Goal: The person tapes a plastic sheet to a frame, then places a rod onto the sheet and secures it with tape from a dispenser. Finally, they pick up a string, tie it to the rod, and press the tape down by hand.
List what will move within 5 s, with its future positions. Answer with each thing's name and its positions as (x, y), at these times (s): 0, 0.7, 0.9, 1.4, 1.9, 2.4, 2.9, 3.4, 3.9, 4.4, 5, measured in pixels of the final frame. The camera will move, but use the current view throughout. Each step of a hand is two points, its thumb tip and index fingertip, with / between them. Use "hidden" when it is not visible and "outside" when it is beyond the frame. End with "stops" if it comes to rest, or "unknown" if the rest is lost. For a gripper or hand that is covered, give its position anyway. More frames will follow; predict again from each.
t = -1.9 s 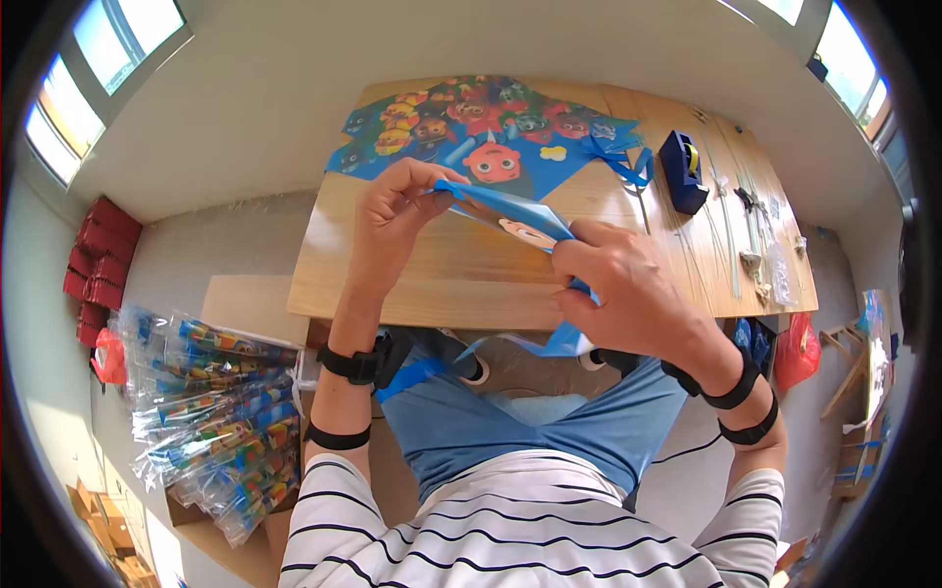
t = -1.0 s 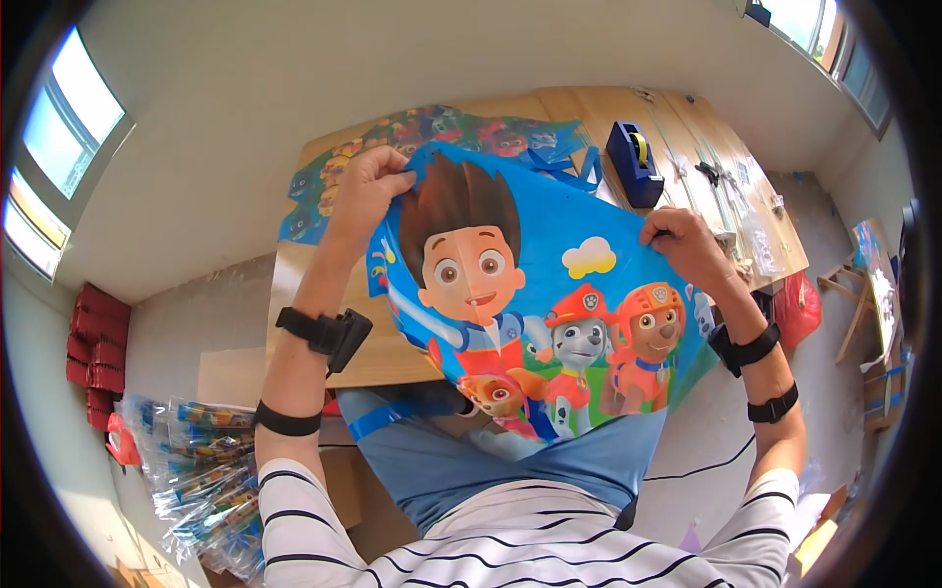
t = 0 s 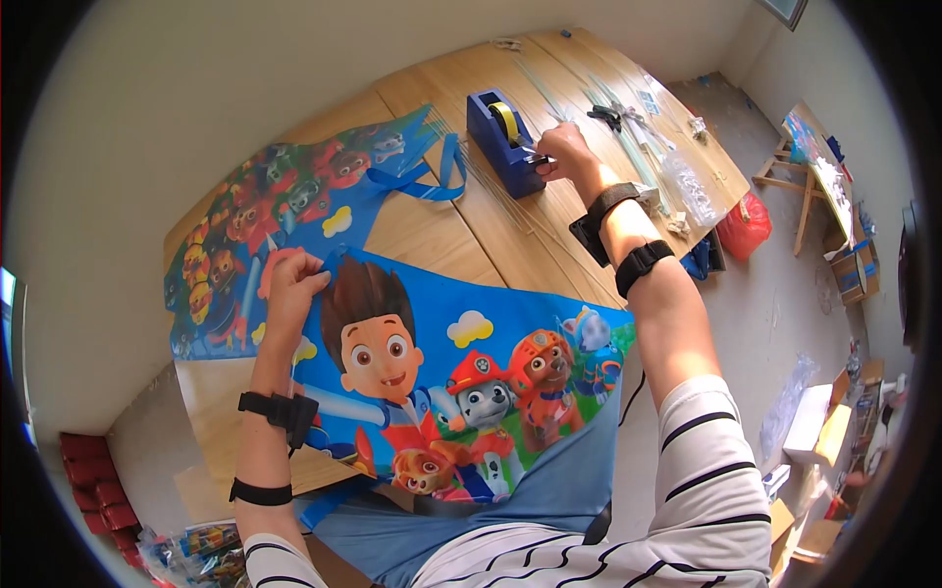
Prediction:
blue cartoon-printed plastic kite sheet: (412, 404) (415, 403) (416, 405) (411, 410) (395, 426) (387, 435) (385, 438) (385, 448) (384, 461) (392, 471) (506, 377)
short strip of clear tape: (530, 151) (541, 171) (541, 169) (540, 183) (365, 272) (363, 289) (364, 305) (361, 310) (356, 321) (367, 324) hidden
left hand: (323, 276)/(324, 272) (317, 285)/(323, 270) (317, 287)/(326, 269) (335, 274)/(339, 264) (347, 288)/(352, 274) (351, 302)/(358, 267) (352, 293)/(356, 272) (353, 299)/(354, 302) (355, 316)/(353, 311) (356, 332)/(350, 332) (304, 506)/(253, 526)
right hand: (536, 145)/(537, 149) (548, 174)/(545, 172) (545, 171)/(543, 170) (549, 184)/(549, 183) (377, 239)/(378, 240) (366, 250)/(360, 251) (355, 270)/(344, 270) (340, 242)/(336, 235) (369, 295)/(346, 288) (365, 309)/(379, 306) (679, 214)/(659, 184)

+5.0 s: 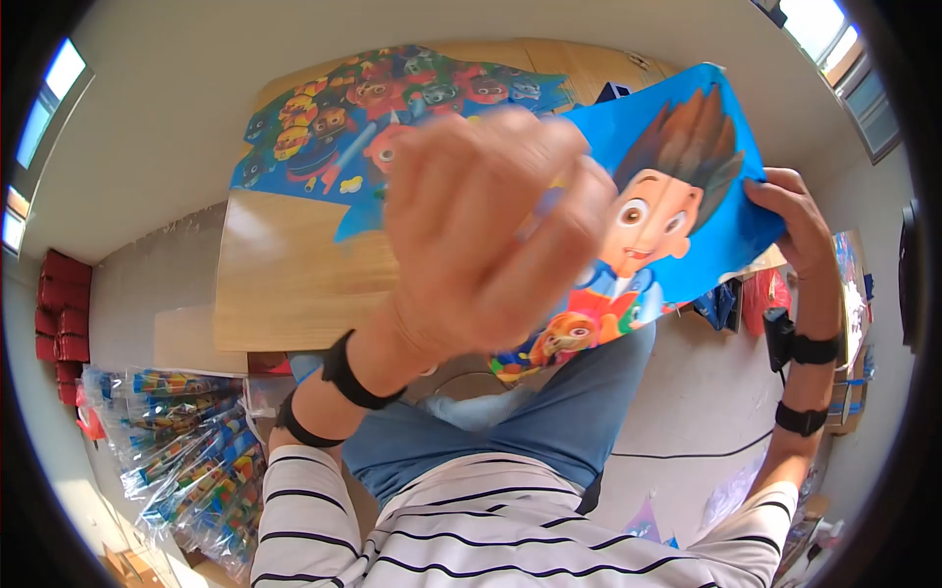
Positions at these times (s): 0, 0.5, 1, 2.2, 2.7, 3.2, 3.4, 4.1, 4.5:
blue cartoon-printed plastic kite sheet: (618, 265) (549, 221) (409, 272) (377, 217) (361, 214) (356, 212) (350, 219) (364, 218) (371, 217)
thin white rod with connector: hidden hidden hidden hidden (633, 214) (540, 241) (457, 222) (473, 229) (480, 217)
long thin pale rod: hidden hidden (635, 196) (627, 197) (646, 234) stops
left hand: (581, 204)/(590, 169) (522, 275)/(492, 189) (335, 185)/(326, 171) (382, 268)/(373, 218) (378, 288)/(375, 225) (371, 289)/(367, 228) (372, 298)/(366, 239) (463, 216)/(462, 207) (465, 216)/(462, 197)
right hand: (763, 180)/(752, 169) (430, 140)/(431, 147) (492, 213)/(498, 191) (621, 215)/(628, 216) (635, 250)/(636, 254) (557, 268)/(559, 273) (485, 259)/(488, 264) (532, 304)/(540, 304) (551, 299)/(556, 298)

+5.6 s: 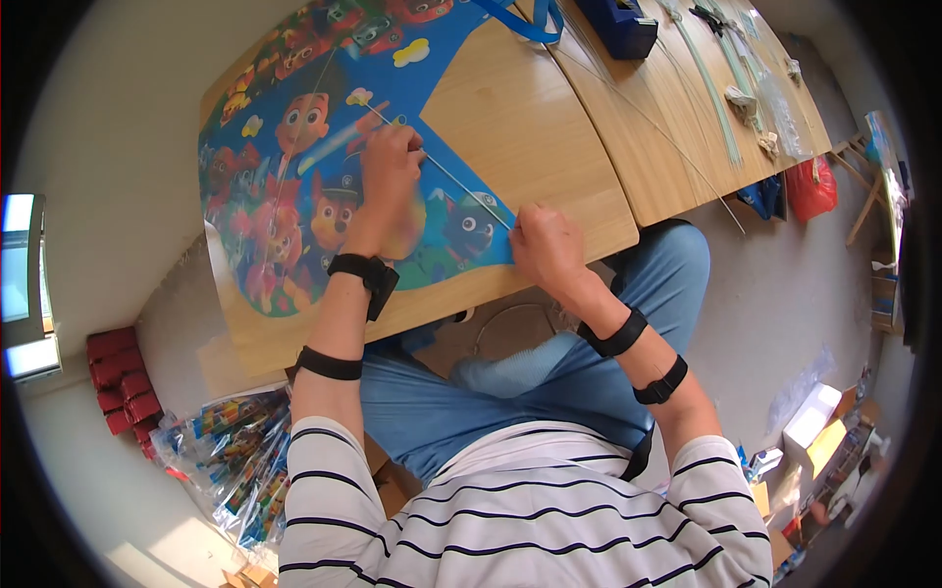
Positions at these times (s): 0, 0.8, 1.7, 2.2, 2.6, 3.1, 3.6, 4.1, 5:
left hand: (418, 154)/(414, 146) (432, 158)/(434, 151) (434, 161)/(428, 154) (438, 155)/(430, 155) (439, 154)/(431, 154) (438, 155)/(431, 153) (439, 156)/(431, 154) (438, 156)/(430, 155) (423, 191)/(415, 183)
right hand: (520, 230)/(525, 231) (558, 238)/(559, 238) (539, 247)/(557, 243) (538, 248)/(557, 243) (540, 246)/(557, 243) (543, 244)/(557, 243) (546, 245)/(559, 241) (542, 247)/(557, 245) (655, 167)/(665, 164)

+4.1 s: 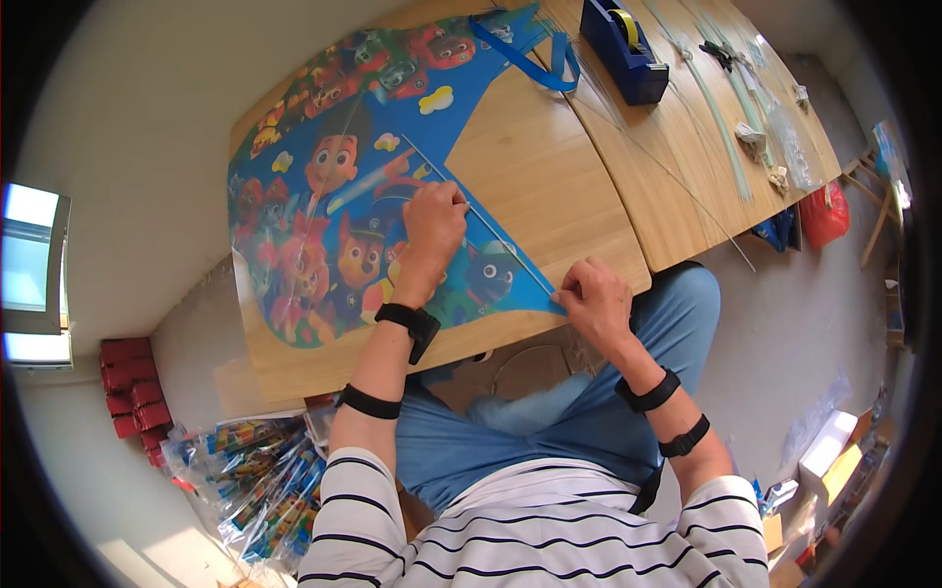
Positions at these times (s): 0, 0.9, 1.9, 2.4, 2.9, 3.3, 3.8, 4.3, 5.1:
thin white rod with connector: hidden hidden hidden hidden hidden hidden (613, 117) (637, 105) (530, 125)
long thin pale rod: (674, 181) (674, 181) (703, 125) hidden hidden hidden hidden hidden hidden
left hand: (463, 204)/(456, 203) (449, 239)/(442, 232) (463, 299)/(457, 287) (474, 299)/(468, 289) (475, 305)/(469, 296) (478, 310)/(472, 301) (484, 319)/(477, 307) (488, 319)/(482, 306) (453, 203)/(457, 177)
right hand: (560, 292)/(574, 291) (667, 213)/(676, 210) (732, 215)/(735, 219) (657, 129)/(663, 132) (623, 116)/(625, 121) (622, 118)/(622, 117) (648, 138)/(643, 135) (660, 131)/(658, 130) (659, 259)/(659, 262)

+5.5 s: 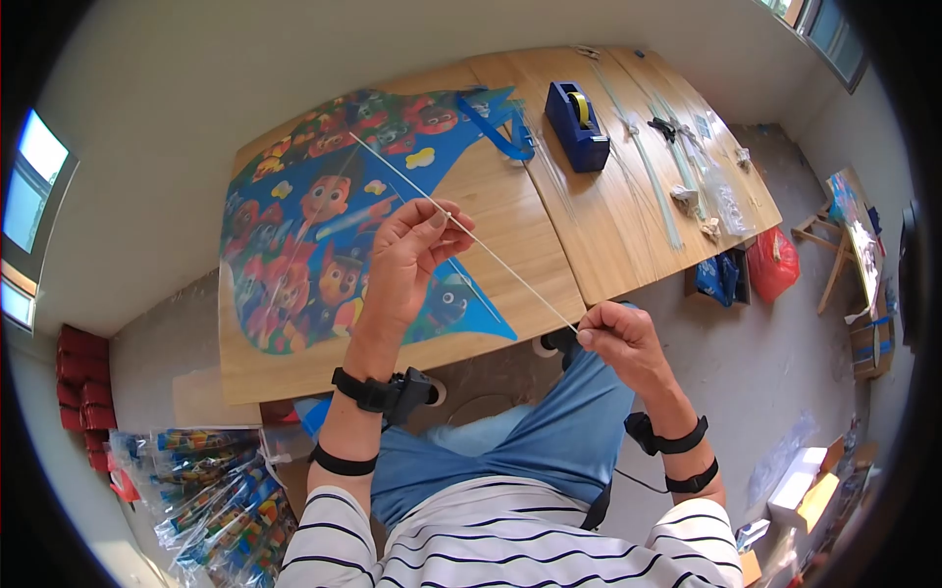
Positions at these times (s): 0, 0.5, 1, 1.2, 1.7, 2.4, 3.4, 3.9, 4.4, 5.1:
thin white rod with connector: (464, 231) (456, 247) (459, 269) (460, 261) (480, 256) (627, 255) (549, 209) stops
long strip of clear tape: hidden hidden hidden hidden (599, 137) (671, 251) (663, 262) (652, 262) (649, 270) (577, 251)
left hand: (437, 211)/(452, 211) (439, 226)/(440, 230) (445, 243)/(445, 251) (451, 241)/(451, 247) (471, 238)/(472, 244) (618, 222)/(617, 226) (548, 190)/(543, 189) (597, 144)/(594, 147) (608, 158)/(597, 152) (461, 104)/(454, 98)
right hand: (583, 337)/(586, 339) (566, 346)/(570, 350) (608, 134)/(608, 132) (601, 128)/(604, 132) (602, 128)/(610, 127) (716, 358)/(711, 361) (699, 365)/(699, 365) (690, 363)/(690, 364) (684, 378)/(686, 376) (643, 385)/(649, 377)

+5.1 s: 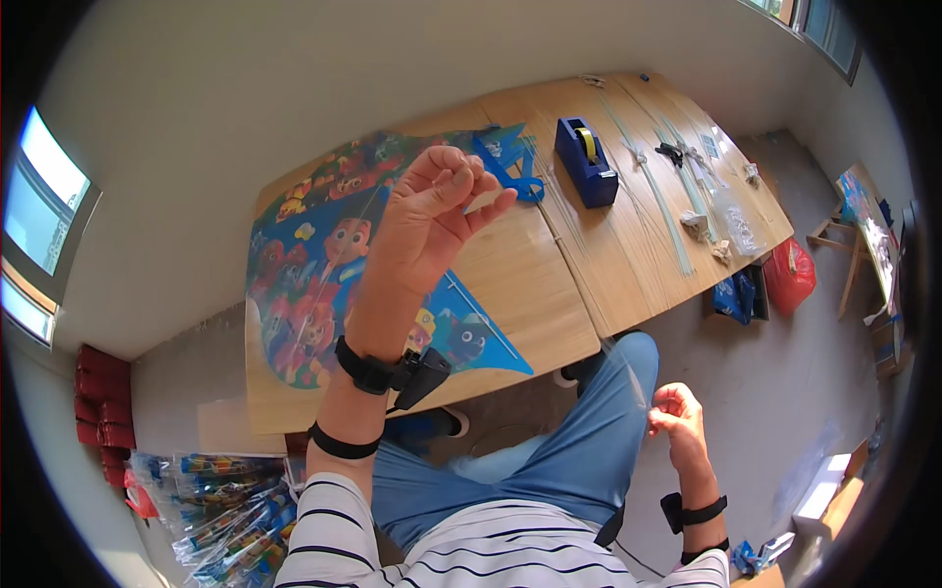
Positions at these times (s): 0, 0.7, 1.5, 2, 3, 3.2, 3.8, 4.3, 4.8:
long strip of clear tape: (581, 294) (403, 305) (429, 273) (446, 283) stops
left hand: (465, 169)/(458, 164) (288, 202)/(284, 194) (370, 199)/(365, 194) (387, 205)/(384, 199) (391, 205)/(389, 201) stops
right hand: (654, 413)/(659, 405) (525, 374)/(527, 368) (520, 362)/(522, 359) (527, 359)/(533, 351) (528, 352)/(528, 342) stops

